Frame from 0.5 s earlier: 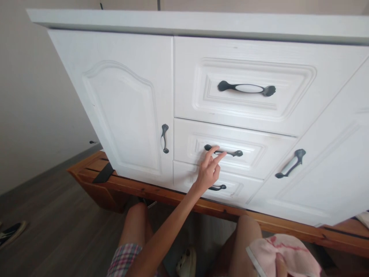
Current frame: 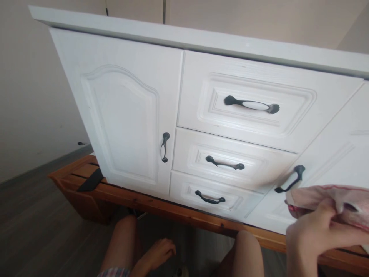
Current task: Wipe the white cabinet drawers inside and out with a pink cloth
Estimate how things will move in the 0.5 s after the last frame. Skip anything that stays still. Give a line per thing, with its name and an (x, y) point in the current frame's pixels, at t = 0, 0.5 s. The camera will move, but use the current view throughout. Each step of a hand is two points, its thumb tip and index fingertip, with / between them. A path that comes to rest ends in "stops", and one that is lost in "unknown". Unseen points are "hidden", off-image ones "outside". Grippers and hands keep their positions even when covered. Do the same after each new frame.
pink cloth: (329, 205) (181, 141)
right hand: (308, 198)/outside (195, 148)/(195, 143)

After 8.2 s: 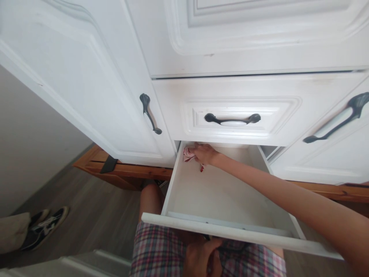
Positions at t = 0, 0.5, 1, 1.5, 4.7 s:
pink cloth: (191, 155) (185, 192) (210, 202) (238, 213) (213, 162)
right hand: (196, 158)/(190, 152) (194, 192)/(183, 186) unknown

